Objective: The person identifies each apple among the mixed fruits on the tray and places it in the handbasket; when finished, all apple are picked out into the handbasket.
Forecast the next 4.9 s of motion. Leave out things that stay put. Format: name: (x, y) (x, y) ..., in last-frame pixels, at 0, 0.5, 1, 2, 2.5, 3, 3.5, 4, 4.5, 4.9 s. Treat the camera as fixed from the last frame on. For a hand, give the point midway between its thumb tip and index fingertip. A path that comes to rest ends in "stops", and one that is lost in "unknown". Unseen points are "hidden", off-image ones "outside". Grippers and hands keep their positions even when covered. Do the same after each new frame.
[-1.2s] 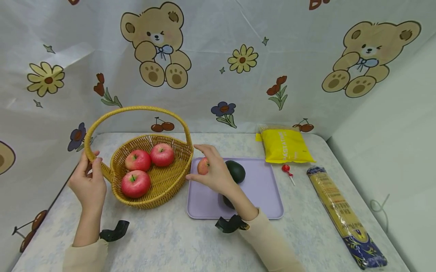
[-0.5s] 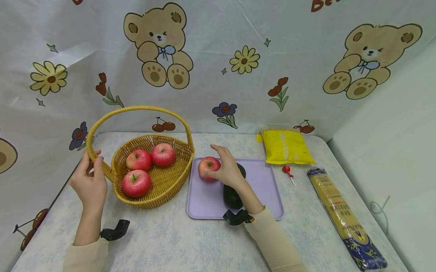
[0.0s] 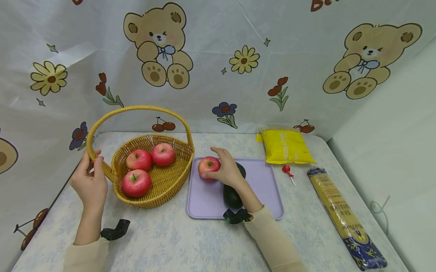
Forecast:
red apple: (209, 168) (209, 168) (208, 168) (208, 168) (208, 166) (209, 162) (212, 157) (195, 158) (167, 161) (162, 167)
right hand: (209, 162) (208, 165) (208, 166) (209, 167) (208, 166) (210, 161) (212, 155) (194, 157) (165, 159) (161, 165)

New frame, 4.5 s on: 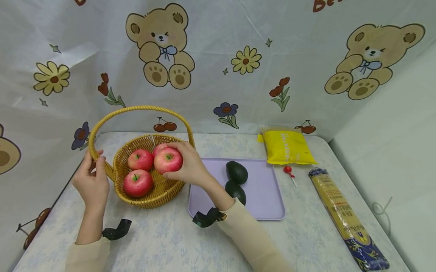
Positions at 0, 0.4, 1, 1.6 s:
red apple: (168, 162) (164, 167) (163, 170) (163, 174)
right hand: (167, 160) (163, 165) (163, 169) (163, 173)

